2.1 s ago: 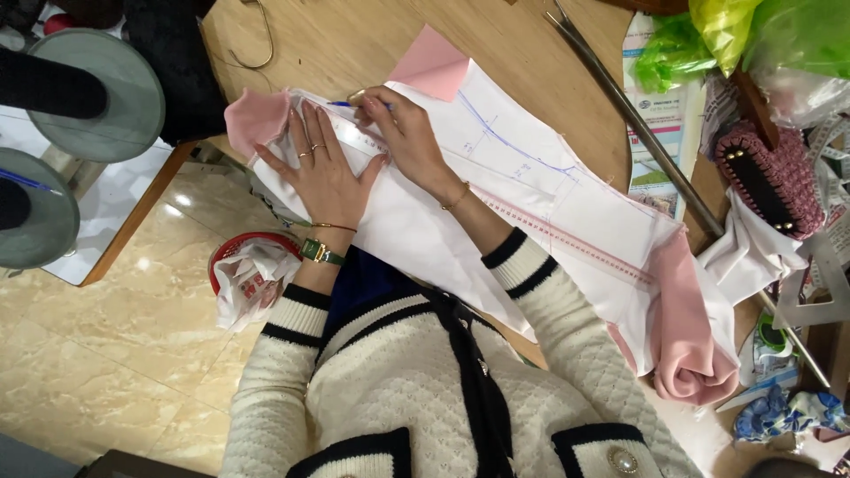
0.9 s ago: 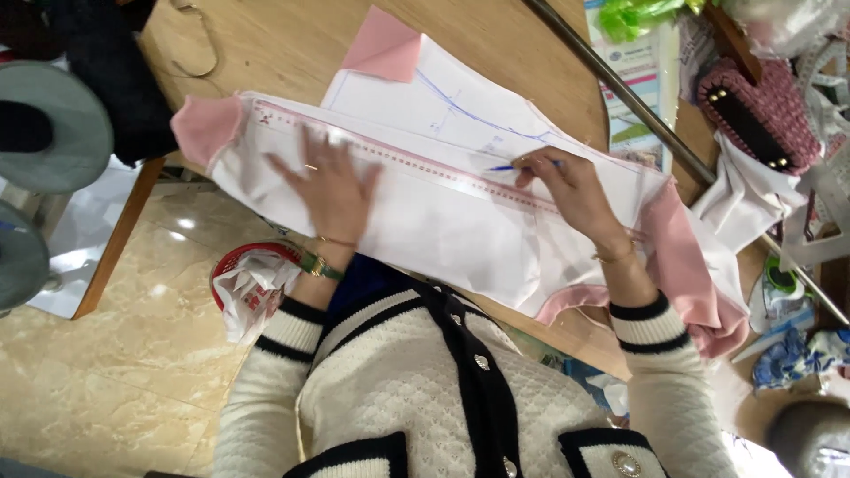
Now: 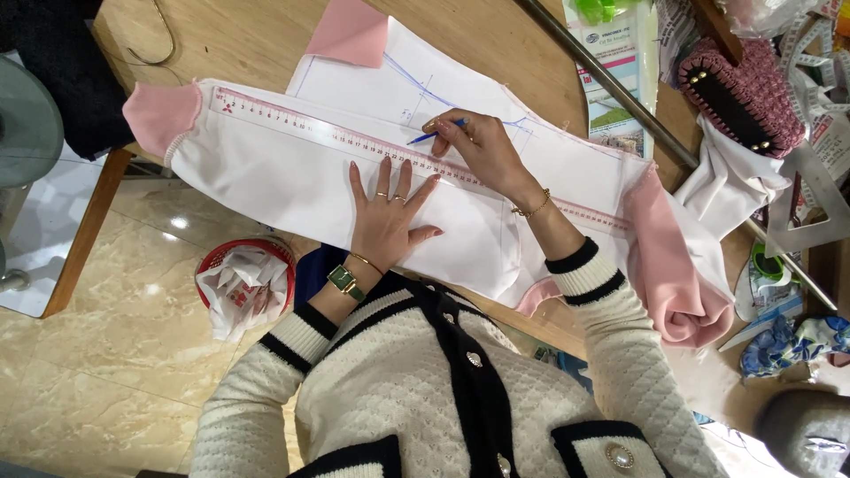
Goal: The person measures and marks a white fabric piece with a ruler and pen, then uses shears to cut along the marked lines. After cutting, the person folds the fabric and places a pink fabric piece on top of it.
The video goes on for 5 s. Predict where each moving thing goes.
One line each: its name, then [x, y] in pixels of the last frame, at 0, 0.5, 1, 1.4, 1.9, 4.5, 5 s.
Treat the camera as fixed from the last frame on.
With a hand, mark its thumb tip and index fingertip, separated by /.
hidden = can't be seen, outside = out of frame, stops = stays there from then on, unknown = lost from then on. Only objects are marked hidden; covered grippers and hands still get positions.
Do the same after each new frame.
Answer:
blue pen: [434, 131] [438, 135] [518, 168] [521, 160] [462, 152] [495, 16] outside
clear ruler with red markings: [420, 161] [418, 161] [414, 161] [410, 161] [413, 160] [481, 65] [476, 71]
white sleeve piece with pink cuff: [339, 186] [339, 186] [339, 186] [339, 186] [339, 186] outside [297, 90]
white and pink marked garment: [531, 165] [531, 165] [531, 165] [531, 165] [531, 165] [531, 165] [485, 165]
left hand: [444, 230]/[438, 174] [445, 228]/[439, 174] [449, 232]/[438, 173] [448, 230]/[437, 172] [450, 230]/[438, 171] outside [408, 124]/[411, 68]
right hand: [438, 124]/[426, 132] [440, 128]/[429, 136] [521, 166]/[507, 168] [530, 157]/[514, 157] [468, 153]/[454, 155] [421, 4]/outside [433, 48]/[460, 4]

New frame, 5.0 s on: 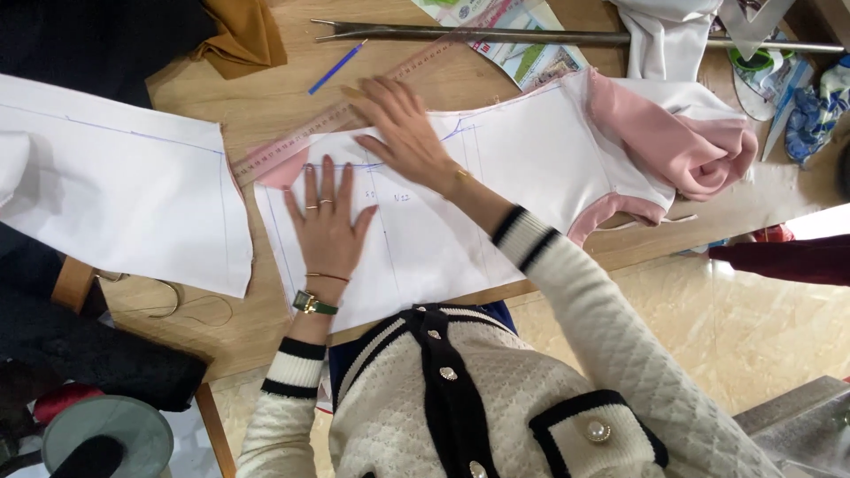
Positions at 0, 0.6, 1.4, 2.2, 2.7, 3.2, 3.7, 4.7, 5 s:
clear ruler with red markings: [385, 82] [380, 22] stops
white and pink marked garment: [465, 212] [496, 204] stops
large tailor's shears: hidden hidden hidden outside outside [678, 45] [610, 44] [581, 55] [577, 57]
clear triangular set square: [750, 20] [750, 20] outside outside stops
left hand: [378, 204]/[347, 163] [368, 209]/[330, 172] [543, 192]/[506, 174] [524, 201]/[482, 187] [460, 217]/[412, 224] [448, 223]/[392, 226] [557, 174]/[524, 154] [566, 169]/[536, 147] [566, 169]/[536, 147]
right hand: [353, 140]/[347, 90] [558, 168]/[573, 129] outside outside outside [683, 67]/[659, 67] [640, 49]/[583, 53] [609, 64]/[551, 66] [604, 70]/[544, 68]

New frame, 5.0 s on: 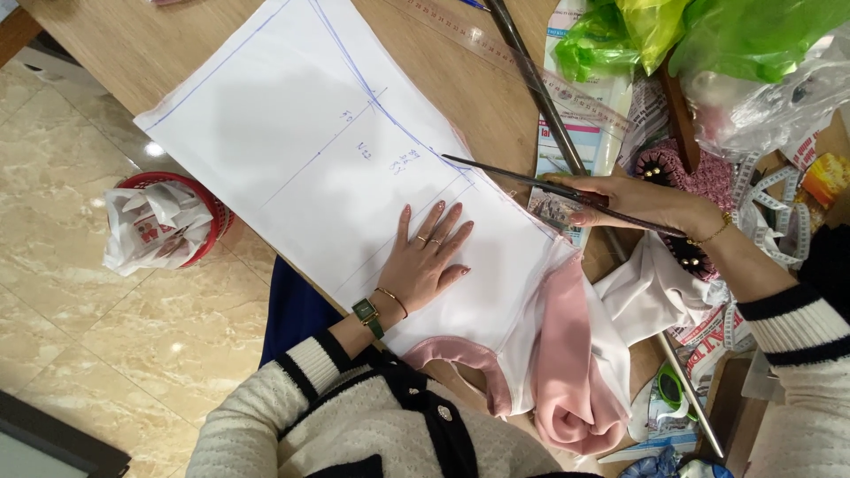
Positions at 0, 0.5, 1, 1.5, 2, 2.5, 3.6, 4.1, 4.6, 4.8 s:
left hand: [469, 267]/[472, 223] [470, 267]/[472, 224] [470, 309]/[491, 281] stops
right hand: [568, 221]/[541, 176] [581, 223]/[550, 175] [584, 221]/[556, 178] [582, 223]/[562, 182] [570, 218]/[549, 178] [563, 222]/[565, 194] [573, 224]/[574, 169] [578, 227]/[574, 174] [560, 210]/[579, 206] [562, 207]/[588, 216]

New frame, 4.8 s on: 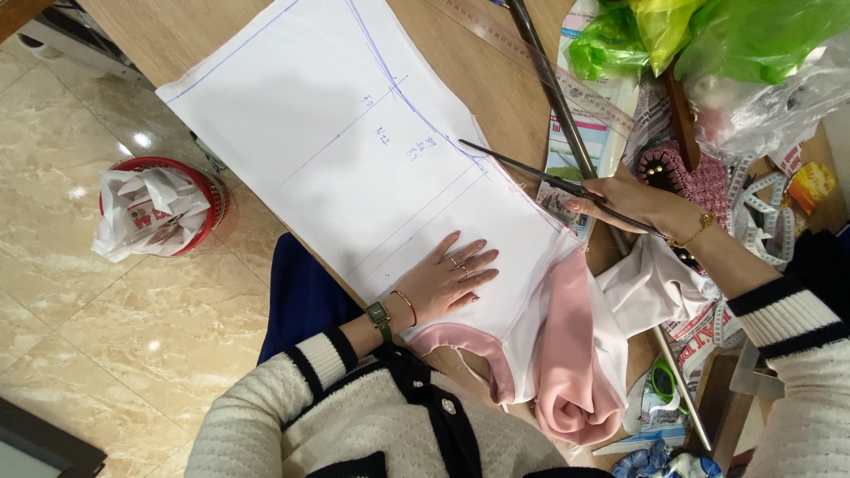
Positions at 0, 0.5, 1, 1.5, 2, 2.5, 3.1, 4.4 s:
large tailor's shears: [568, 187] [546, 194] [529, 193] [507, 184] [491, 176] [473, 164] [451, 152] [410, 102]
right hand: [568, 202]/[591, 212] [544, 201]/[562, 218] [525, 204]/[542, 230] [501, 187]/[512, 198] [483, 178]/[497, 195] [464, 167]/[480, 190] [442, 154]/[456, 191] [395, 98]/[417, 148]

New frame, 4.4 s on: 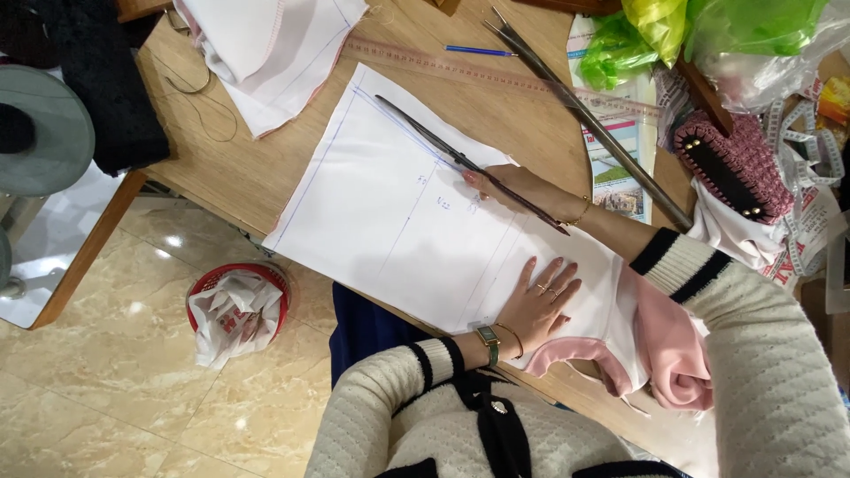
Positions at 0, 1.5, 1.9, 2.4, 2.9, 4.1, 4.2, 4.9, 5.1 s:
large tailor's shears: [467, 163] [452, 153] [451, 152] [446, 145] [551, 177] [607, 264] stops
narrow white fabric offcut strip: hidden hidden hidden hidden [509, 104] [547, 117] stops
left hand: [566, 318]/[579, 281] [391, 150]/[353, 113] [392, 150]/[354, 114] [394, 151]/[355, 113] [380, 141]/[346, 108] [343, 256]/[347, 256] [342, 267]/[347, 267] [374, 158]/[346, 125] [452, 201]/[436, 164]
right hand: [459, 167]/[481, 197] [445, 159]/[464, 185] [445, 160]/[464, 189] [434, 153]/[465, 184] [555, 195]/[555, 216] [606, 279]/[594, 291] [609, 280]/[591, 289] [603, 277]/[590, 282] [605, 278]/[593, 282]

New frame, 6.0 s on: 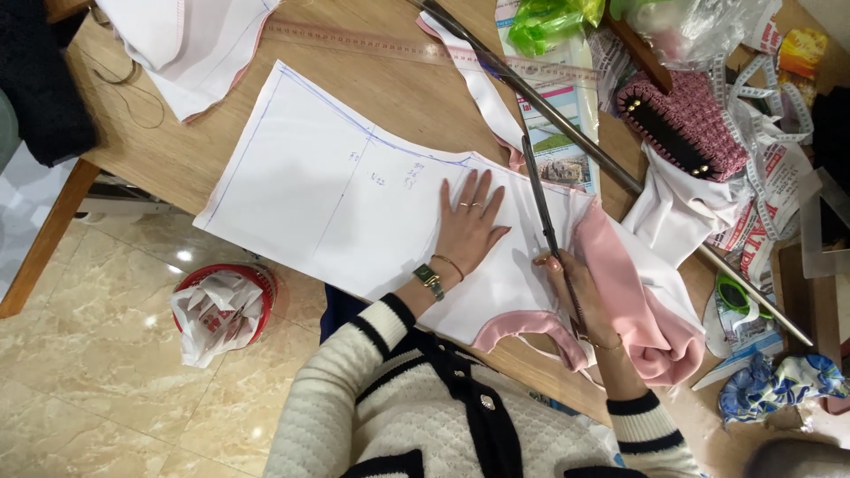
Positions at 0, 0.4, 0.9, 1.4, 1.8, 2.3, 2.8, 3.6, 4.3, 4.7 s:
large tailor's shears: [549, 232] [611, 217] [604, 164] [614, 146] [571, 135] [575, 126] [574, 134] [574, 140] [570, 151] [546, 163]
left hand: [508, 227]/[503, 188] [529, 189]/[499, 174] [532, 206]/[505, 176] [532, 204]/[508, 179] [523, 209]/[493, 180] stops
right hand: [550, 243]/[533, 253] [622, 238]/[593, 214] [611, 178]/[582, 156] [629, 164]/[592, 146] [599, 162]/[559, 124] [594, 146]/[563, 128] [588, 152]/[555, 132] [583, 156]/[563, 145] [570, 166]/[559, 154] [551, 182]/[549, 172]

